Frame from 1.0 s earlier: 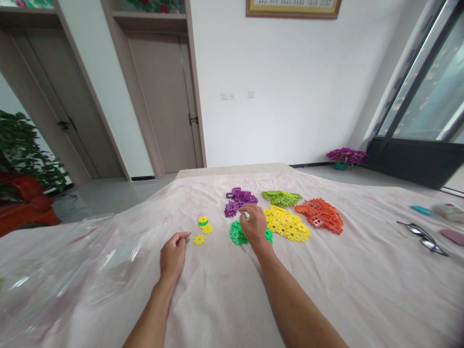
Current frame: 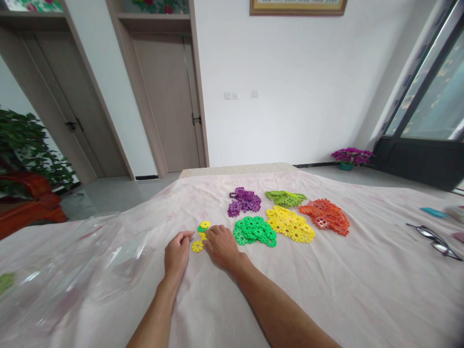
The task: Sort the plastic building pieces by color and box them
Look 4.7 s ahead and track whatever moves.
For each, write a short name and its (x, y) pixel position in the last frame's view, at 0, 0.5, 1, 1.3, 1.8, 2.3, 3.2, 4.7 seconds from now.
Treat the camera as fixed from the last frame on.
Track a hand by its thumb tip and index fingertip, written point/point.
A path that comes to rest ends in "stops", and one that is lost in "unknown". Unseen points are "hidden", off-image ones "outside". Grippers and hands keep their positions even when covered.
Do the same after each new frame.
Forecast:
small bunch of yellow snowflake discs: (198, 245) (196, 248) (197, 241) (198, 243) (216, 230) hidden hidden hidden
yellow snowflake disc: (205, 224) (205, 224) (205, 224) (205, 224) (205, 224) (205, 224) (203, 227) (242, 220)
green snowflake disc: (202, 229) (202, 229) (202, 229) (202, 229) (202, 229) (202, 229) (202, 229) (196, 241)
right hand: (204, 240)/(206, 238) (192, 259)/(199, 243) (202, 245)/(201, 245) (198, 253)/(202, 246) (220, 227)/(217, 222) (282, 203)/(279, 199) (205, 228)/(205, 229) (201, 240)/(199, 240)

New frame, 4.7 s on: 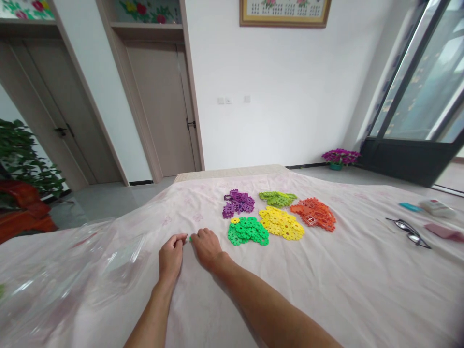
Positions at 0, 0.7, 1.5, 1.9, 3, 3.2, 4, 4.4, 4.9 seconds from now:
clear plastic box with red and white label: (118, 267) (118, 267) (118, 267) (118, 267) (118, 267) (118, 267) (118, 267) (118, 267) (122, 252)
yellow snowflake disc: (235, 220) (235, 220) (240, 211) hidden hidden hidden hidden hidden hidden
left hand: (182, 240)/(187, 236) (183, 242)/(189, 239) (182, 242)/(189, 239) (183, 243)/(190, 240) (184, 244)/(191, 240) (185, 246)/(191, 240) (184, 251)/(191, 244) (180, 250)/(188, 242) (138, 254)/(131, 234)
right hand: (196, 242)/(195, 241) (248, 225)/(243, 219) (242, 211)/(240, 210) (254, 225)/(250, 217) (252, 231)/(252, 222) (250, 233)/(248, 225) (248, 235)/(245, 229) (247, 236)/(244, 229) (252, 230)/(248, 225)

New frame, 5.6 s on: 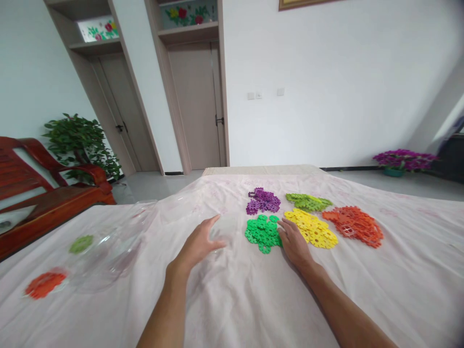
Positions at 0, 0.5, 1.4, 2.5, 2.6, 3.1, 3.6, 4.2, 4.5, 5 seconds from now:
clear plastic box with red and white label: (220, 235) (217, 243) (226, 253) (228, 243) (229, 243) (230, 242) (225, 246) (226, 245) stops
left hand: (220, 238)/(217, 214) (198, 221)/(197, 214) (217, 230)/(218, 222) (203, 227)/(202, 222) (203, 227)/(202, 222) (205, 227)/(205, 221) (212, 225)/(211, 219) (207, 224)/(206, 217) (175, 221)/(162, 220) (168, 205)/(165, 212)
right hand: (280, 229)/(276, 222) (247, 257)/(242, 235) (245, 250)/(240, 232) (261, 226)/(261, 218) (262, 226)/(263, 218) (258, 229)/(257, 221) (245, 241)/(239, 231) (238, 239)/(239, 234) (241, 237)/(242, 232) (242, 237)/(241, 233)

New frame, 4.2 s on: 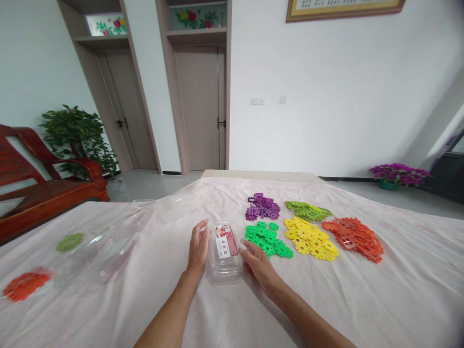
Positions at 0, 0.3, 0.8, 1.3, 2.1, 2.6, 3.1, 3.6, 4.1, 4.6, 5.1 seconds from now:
clear plastic box with red and white label: (225, 252) (228, 252) (227, 251) (228, 250) (190, 219) (186, 213) stops
clear plastic tub: (140, 210) (140, 210) (142, 210) (160, 203) (196, 188) (220, 245) (223, 243) (223, 237) stops
clear plastic lid: hidden hidden hidden hidden hidden (247, 224) (262, 221) (229, 280) stops
pair of green snowflake discs: hidden hidden hidden hidden hidden hidden hidden hidden hidden (265, 234) (236, 224)
left hand: (206, 228)/(205, 221) (173, 224)/(159, 221) (165, 206)/(161, 213) unknown
right hand: (239, 247)/(238, 241) (242, 245)/(242, 239) (243, 245)/(241, 240) (243, 244)/(242, 240) (203, 212)/(201, 218) (254, 211)/(243, 215) (265, 222)/(261, 225) (249, 239)/(240, 244) (253, 249)/(257, 230) (267, 232)/(263, 227) (241, 223)/(235, 216)

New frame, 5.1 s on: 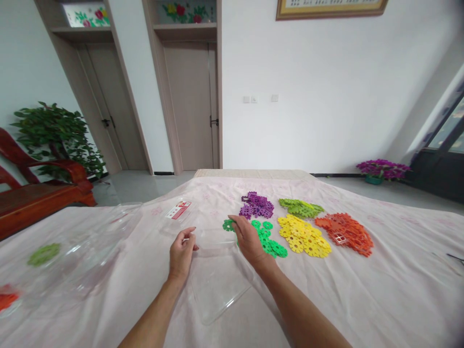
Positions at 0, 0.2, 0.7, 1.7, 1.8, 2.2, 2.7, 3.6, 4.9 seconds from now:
pair of green snowflake discs: (229, 225) (218, 235) (218, 235) (218, 235) (218, 235) hidden hidden hidden hidden
handful of green snowflake discs: hidden hidden (255, 227) (256, 218) (253, 215) (221, 232) (221, 232) (221, 232) hidden
handful of green snowflake discs: hidden hidden hidden hidden hidden hidden (241, 230) (236, 218) hidden
right hand: (234, 224)/(228, 217) (242, 222)/(235, 213) (252, 230)/(257, 220) (253, 217)/(254, 208) (250, 214)/(252, 205) (235, 212)/(230, 206) (238, 232)/(240, 222) (243, 215)/(239, 211) (254, 227)/(253, 219)

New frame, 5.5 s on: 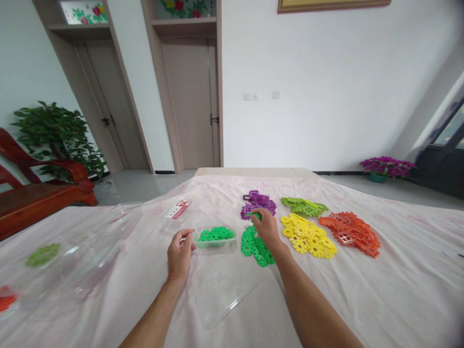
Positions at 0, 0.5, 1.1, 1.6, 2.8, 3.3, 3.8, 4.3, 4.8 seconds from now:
handful of green snowflake discs: (254, 216) (235, 237) (235, 237) (235, 237) hidden hidden hidden hidden hidden
handful of green snowflake discs: hidden hidden (246, 241) (245, 215) hidden hidden hidden hidden hidden
handful of green snowflake discs: hidden hidden hidden hidden (247, 233) (250, 234) (231, 230) hidden hidden
left hand: (191, 234)/(192, 232) (191, 234)/(192, 232) (191, 234)/(192, 232) (192, 234)/(192, 232) (200, 236)/(198, 236) (199, 239)/(196, 235) (203, 243)/(201, 233) stops
right hand: (254, 216)/(251, 214) (240, 219)/(237, 214) (248, 253)/(243, 235) (244, 221)/(244, 217) (248, 238)/(248, 224) (251, 238)/(251, 231) (238, 223)/(236, 215) (278, 249)/(269, 232) (282, 256)/(274, 245)

